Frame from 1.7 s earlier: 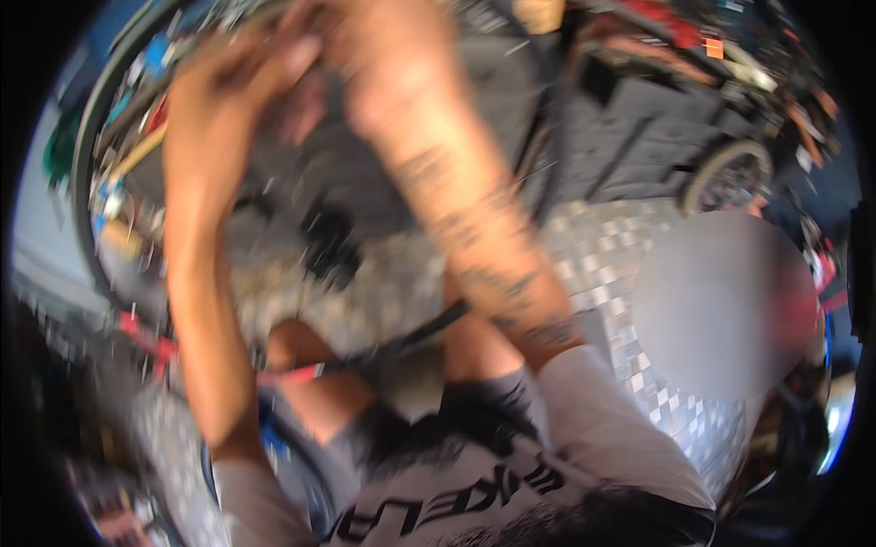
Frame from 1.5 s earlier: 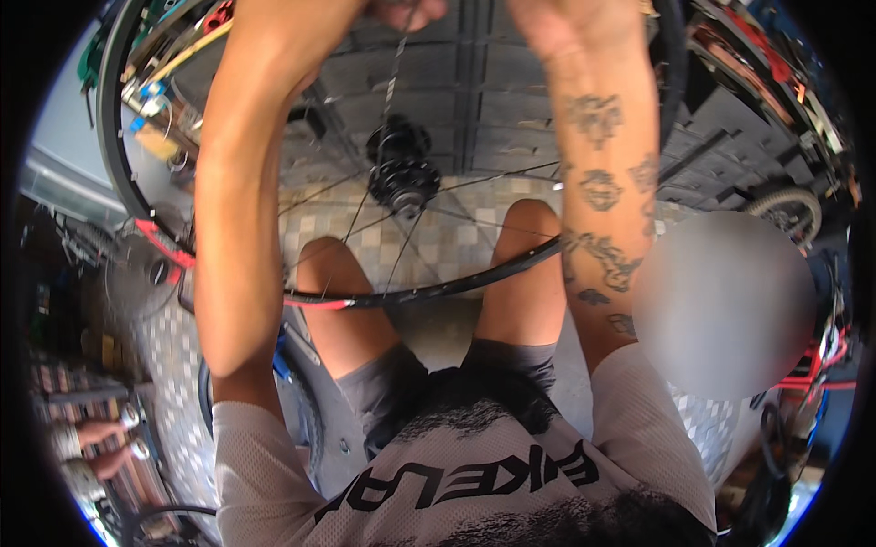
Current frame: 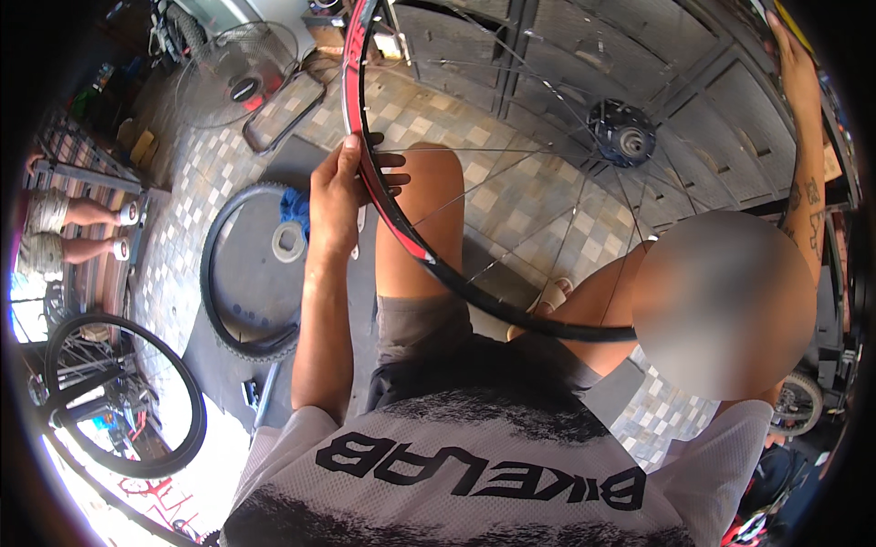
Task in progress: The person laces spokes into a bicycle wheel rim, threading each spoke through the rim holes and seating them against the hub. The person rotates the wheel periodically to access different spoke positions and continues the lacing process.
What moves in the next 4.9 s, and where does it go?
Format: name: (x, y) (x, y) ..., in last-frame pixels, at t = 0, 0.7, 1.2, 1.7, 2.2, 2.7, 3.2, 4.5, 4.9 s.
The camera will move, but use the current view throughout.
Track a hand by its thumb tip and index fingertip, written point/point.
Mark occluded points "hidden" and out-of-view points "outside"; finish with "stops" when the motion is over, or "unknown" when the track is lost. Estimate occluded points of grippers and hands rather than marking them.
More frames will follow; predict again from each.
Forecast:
black and red spoked bicycle wheel: (620, 134) (594, 220) (558, 236) (544, 227) (532, 215) (548, 197) (534, 226) (552, 241) (555, 243)
thin black metal spoke: hidden hidden hidden hidden hidden (338, 133) hidden (402, 142) (378, 140)
left hand: (349, 138)/(378, 145) (335, 180)/(351, 184) (373, 302)/(365, 307) (374, 309)/(375, 316) (335, 105)/(347, 101) (331, 155)/(342, 154) (300, 243)/(305, 242) (382, 204)/(388, 209) (365, 205)/(370, 210)

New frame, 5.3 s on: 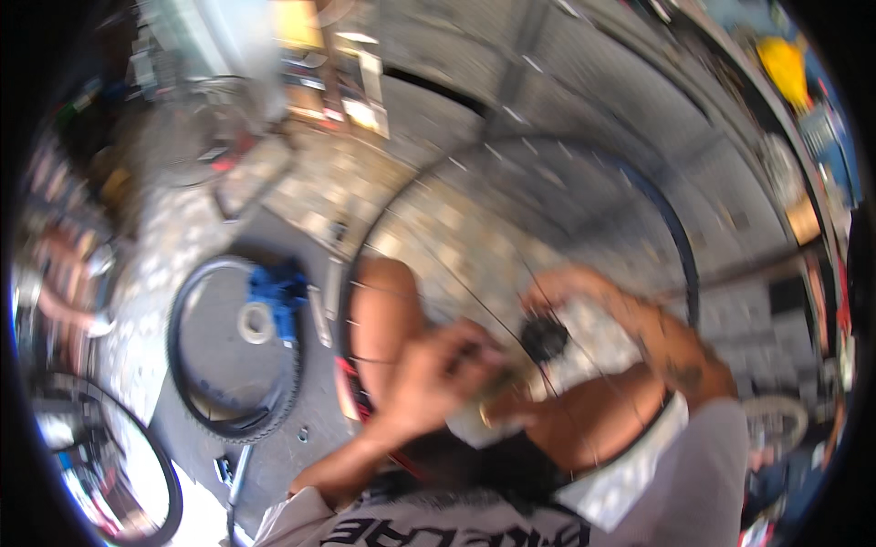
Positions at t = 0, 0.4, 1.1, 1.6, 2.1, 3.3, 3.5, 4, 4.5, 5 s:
black and red spoked bicycle wheel: (542, 335) (544, 320) (541, 340) (531, 348) (559, 340) (537, 337) (536, 337) (539, 341) (547, 341) (539, 337)
thin black metal spoke: hidden hidden hidden hidden (433, 295) (439, 281) (444, 297) (469, 257) (497, 269) (516, 355)
left hand: (486, 359)/(488, 349) (560, 337)/(558, 323) (592, 358)/(583, 342) (455, 317)/(459, 313) (423, 334)/(424, 331) (413, 336)/(415, 340) (417, 338)/(418, 332) (525, 326)/(521, 311) (554, 331)/(557, 316) (558, 350)/(571, 341)
right hand: (523, 312)/(533, 317) (545, 300)/(537, 296) (590, 316)/(582, 302) (616, 343)/(602, 334) (615, 320)/(608, 302) (642, 228)/(635, 225) (610, 247)/(603, 237) (583, 301)/(583, 286) (602, 349)/(600, 340) (599, 347)/(598, 338)

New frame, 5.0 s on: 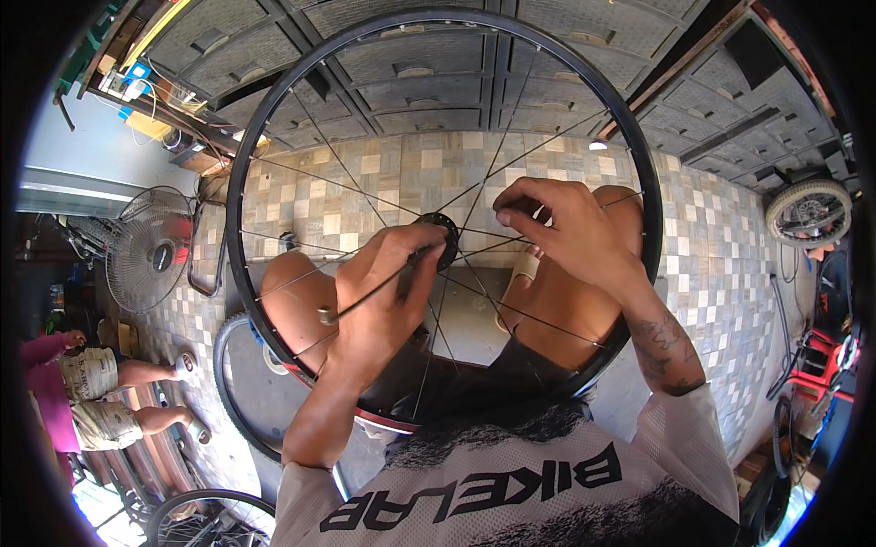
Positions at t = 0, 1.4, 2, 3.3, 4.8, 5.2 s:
black and red spoked bicycle wheel: (435, 241) (430, 240) (448, 244) (457, 222) (448, 244) (444, 240)
thin black metal spoke: (376, 284) (394, 255) hidden hidden (435, 155) (428, 146)
left hand: (436, 251)/(434, 235) (367, 276)/(367, 264) (374, 287)/(367, 273) (345, 270)/(345, 242) (421, 88)/(432, 84) (401, 89)/(408, 85)
right hand: (507, 216)/(506, 205) (463, 232)/(452, 243) (488, 254)/(485, 244) (481, 174)/(492, 120) (518, 202)/(531, 179) (410, 74)/(413, 57)

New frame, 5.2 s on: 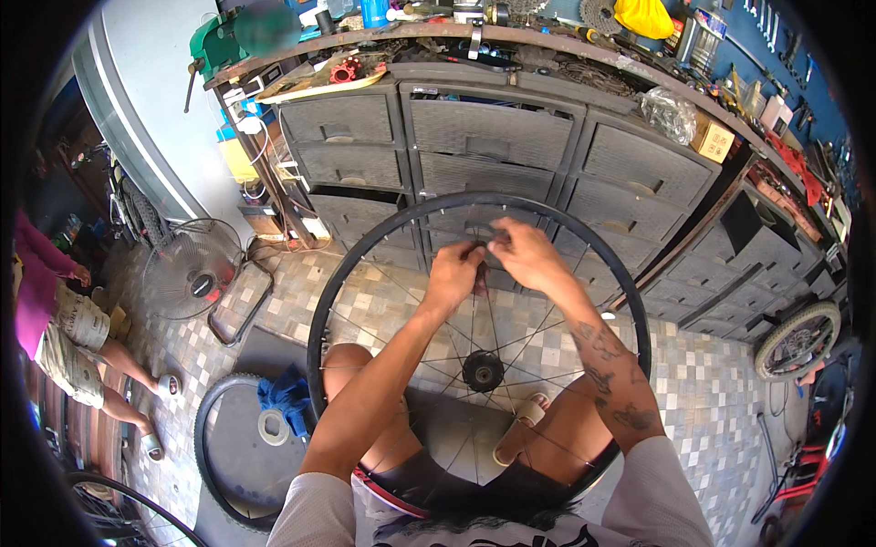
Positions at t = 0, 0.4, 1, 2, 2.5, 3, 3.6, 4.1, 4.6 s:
black and red spoked bicycle wheel: (482, 371) (480, 369) (477, 372) (480, 270) (496, 242) (479, 243) (480, 251) stops
thin black metal spoke: (489, 298) (460, 297) (475, 271) (500, 90) (475, 92) (485, 111) (476, 107) (483, 113) (489, 109)
left hand: (481, 250)/(484, 247) (453, 260)/(451, 244) (467, 266)/(474, 249) (478, 96)/(511, 94) (455, 71)/(454, 48) (466, 61)/(478, 45) (476, 69)/(485, 50) (481, 58)/(493, 44) (490, 67)/(501, 56)
right hand: (493, 242)/(495, 228) (465, 240)/(460, 224) (479, 233)/(473, 215) outside (654, 15)/(674, 7) outside/(444, 8) outside/(455, 8) stops

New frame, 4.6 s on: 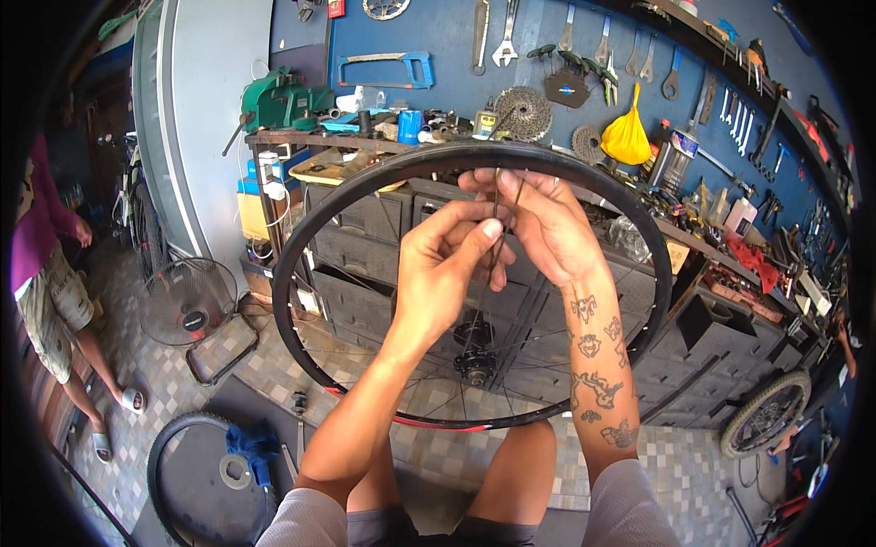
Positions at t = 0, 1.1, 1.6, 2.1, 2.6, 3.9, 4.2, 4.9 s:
black and red spoked bicycle wheel: (474, 346) (476, 342) (485, 339) (493, 341) (491, 343) (488, 334) stops
thin black metal spoke: (490, 253) (493, 250) (504, 240) (545, 247) (552, 242) (546, 235) stops
left hand: (495, 225)/(503, 215) (495, 223)/(491, 217) (505, 228)/(495, 197) (536, 251)/(545, 227) (547, 251)/(558, 229) (545, 241)/(543, 240) (545, 242)/(544, 242) (552, 235)/(550, 231)
right hand: (504, 176)/(482, 174) (499, 174)/(482, 172) (511, 174)/(490, 170) (605, 221)/(583, 200) (597, 214)/(583, 201) (582, 195)/(564, 185) (582, 193)/(565, 183) (589, 189)/(574, 181)

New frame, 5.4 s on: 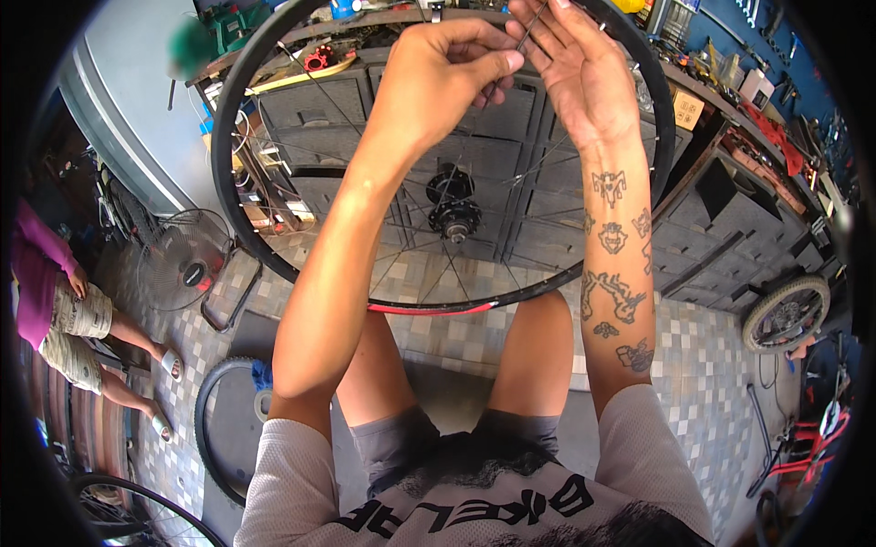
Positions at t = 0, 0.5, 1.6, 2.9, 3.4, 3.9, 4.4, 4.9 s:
black and red spoked bicycle wheel: (453, 202) (444, 203) (337, 266) (369, 306) (365, 306) (350, 283) (329, 286) (352, 283)
left hand: (521, 57)/(518, 55) (502, 99)/(494, 59) (159, 340)/(174, 302) (223, 344)/(216, 320) (362, 254)/(373, 289) (345, 221)/(351, 269) (353, 220)/(354, 269) (355, 234)/(354, 282)
right hand: outside (660, 120)/(643, 98) (633, 124)/(569, 101) (511, 242)/(496, 218) (509, 244)/(493, 225) (535, 339)/(535, 306) (571, 301)/(557, 287) (546, 325)/(537, 313)

